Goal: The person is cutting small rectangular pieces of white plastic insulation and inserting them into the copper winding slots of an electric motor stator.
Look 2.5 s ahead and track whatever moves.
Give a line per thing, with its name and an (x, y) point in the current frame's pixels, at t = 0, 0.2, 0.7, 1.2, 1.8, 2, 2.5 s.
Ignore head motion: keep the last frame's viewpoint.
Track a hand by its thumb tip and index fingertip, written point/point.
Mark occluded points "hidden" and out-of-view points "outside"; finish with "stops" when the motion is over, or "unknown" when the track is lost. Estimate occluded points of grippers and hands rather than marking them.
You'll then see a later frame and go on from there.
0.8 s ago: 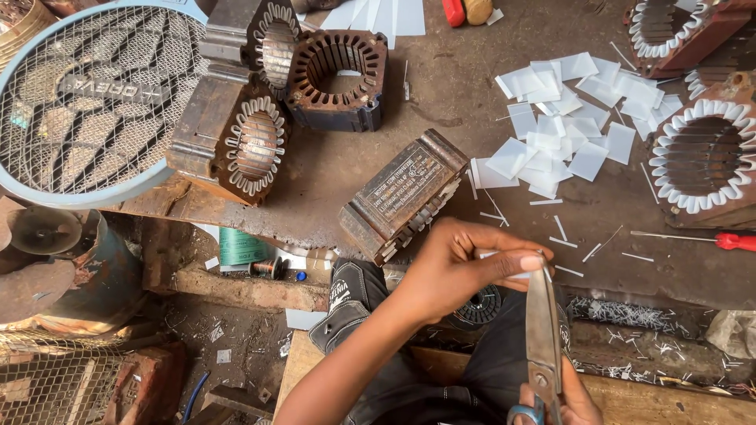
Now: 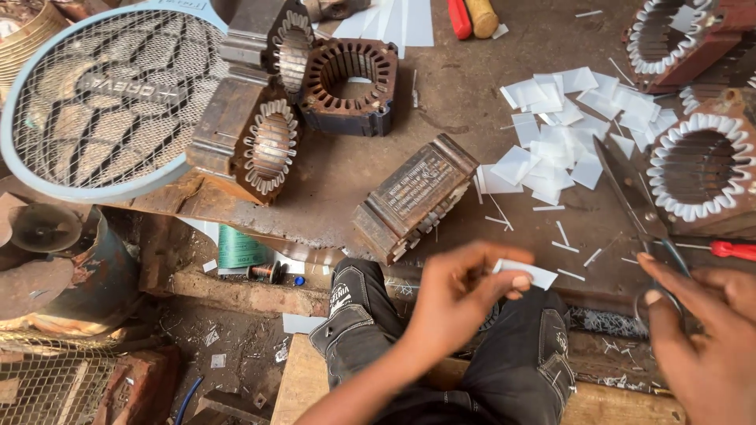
blue-handled metal scissors: (648, 230) (639, 208) stops
small white plastic insulation piece: (526, 274) (526, 307) (536, 318) (487, 329) (423, 232) hidden hidden
left hand: (518, 280)/(531, 254) (505, 301)/(520, 280) (482, 311)/(491, 297) (481, 349)/(479, 319) (345, 253)/(336, 199) (368, 237)/(362, 177) (401, 240)/(369, 170)
right hand: (651, 307)/(646, 264) (619, 324)/(628, 289) (572, 347)/(572, 323) (518, 335)/(512, 324) (438, 238)/(442, 231) (429, 232)/(432, 227) (438, 214)/(455, 213)

